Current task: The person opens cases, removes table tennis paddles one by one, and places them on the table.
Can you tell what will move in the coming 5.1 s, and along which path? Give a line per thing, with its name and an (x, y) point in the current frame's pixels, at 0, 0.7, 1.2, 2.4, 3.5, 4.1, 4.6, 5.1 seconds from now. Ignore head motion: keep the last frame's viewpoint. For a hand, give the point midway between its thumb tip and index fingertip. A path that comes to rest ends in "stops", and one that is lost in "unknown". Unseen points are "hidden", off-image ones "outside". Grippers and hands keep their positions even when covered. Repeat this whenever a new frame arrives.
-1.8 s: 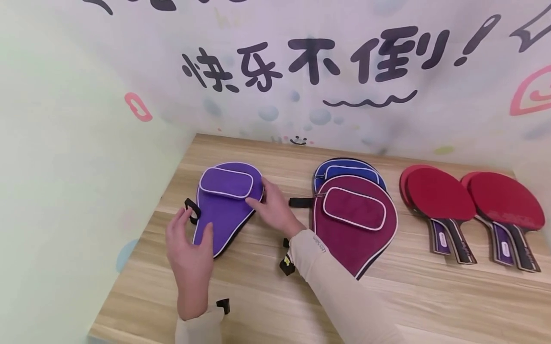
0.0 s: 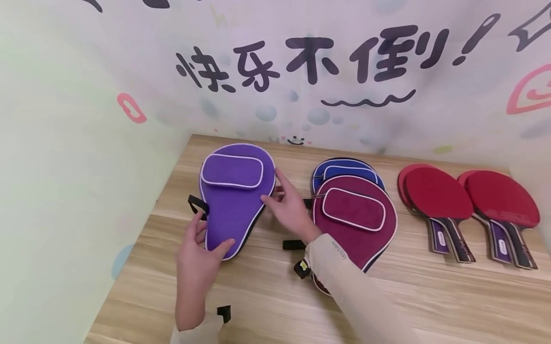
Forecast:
purple paddle case: (234, 196) (313, 210) (346, 237) (349, 239) (347, 240) stops
left hand: (217, 224) (297, 251) (332, 277) (332, 256) (354, 271) stops
right hand: (267, 181) (352, 202) (387, 227) (393, 215) (321, 180) (307, 192) (304, 201) (306, 198)

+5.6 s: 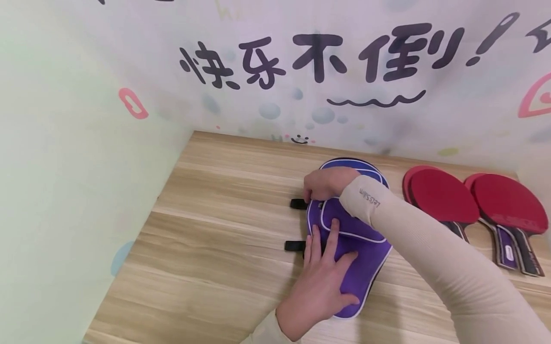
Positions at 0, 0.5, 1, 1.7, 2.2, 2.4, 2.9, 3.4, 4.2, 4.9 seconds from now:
right hand: (309, 200) (316, 195) (332, 180) (345, 179) (361, 184) (372, 189) (393, 208) (400, 228) (369, 301) (336, 319)

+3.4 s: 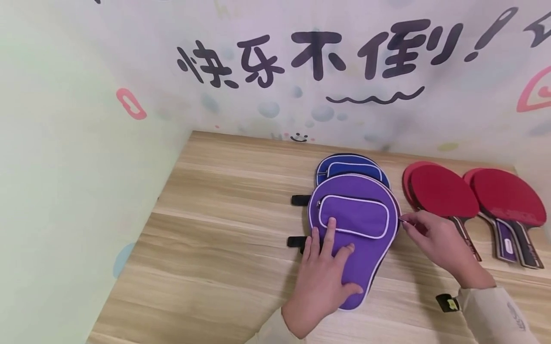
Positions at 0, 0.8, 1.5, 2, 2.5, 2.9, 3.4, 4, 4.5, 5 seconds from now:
purple paddle case: (352, 238) (350, 233) (351, 233) (351, 233) (350, 233) (350, 233) (350, 233) (335, 226) (313, 227) (312, 229)
right hand: (401, 224) (371, 297) (339, 316) (337, 310) (398, 240) (388, 241) (385, 245) (381, 244) stops

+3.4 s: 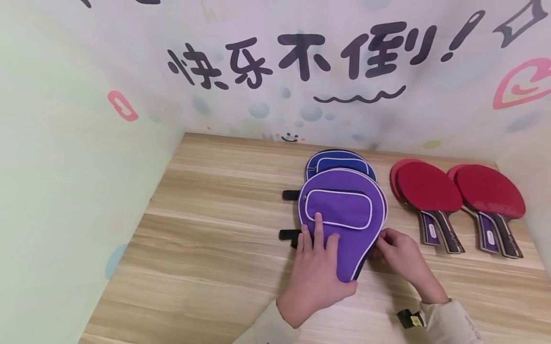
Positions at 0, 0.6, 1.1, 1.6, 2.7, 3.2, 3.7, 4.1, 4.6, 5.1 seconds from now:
purple paddle case: (339, 228) (324, 222) (303, 223) (302, 226) (302, 226) (302, 226) (303, 226) (303, 226) (303, 227) hidden
red paddle with black handle: hidden (345, 213) (345, 213) (345, 213) (345, 213) (343, 214) (344, 214) (354, 213) (366, 211) (402, 194)
left hand: (345, 256) (307, 245) (263, 249) (256, 241) (290, 253) stops
right hand: (373, 239) (369, 239) (368, 239) (368, 239) (352, 247) (332, 250) (334, 255) (358, 253) (382, 245) (416, 229)

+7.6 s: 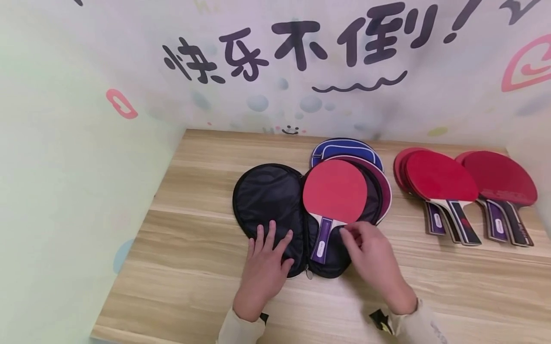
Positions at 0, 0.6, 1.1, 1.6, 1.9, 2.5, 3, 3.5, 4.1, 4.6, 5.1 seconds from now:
light red paddle with purple handle: (333, 202) (333, 202) (338, 200) (349, 198) (361, 188) (450, 169) (448, 179) (446, 182) stops
right hand: (343, 231) (319, 247) (338, 243) (367, 231) (382, 226) (466, 203) (463, 209) (462, 211) (454, 214) (449, 206) (380, 197)

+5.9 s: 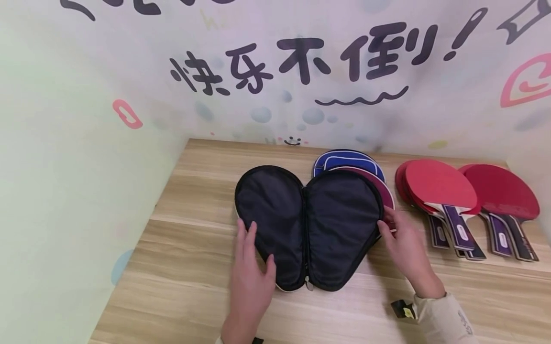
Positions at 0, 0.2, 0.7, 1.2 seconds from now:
purple paddle case: (307, 226) (318, 227) (336, 227) (338, 229)
left hand: (263, 239) (288, 244) (327, 253) (343, 261)

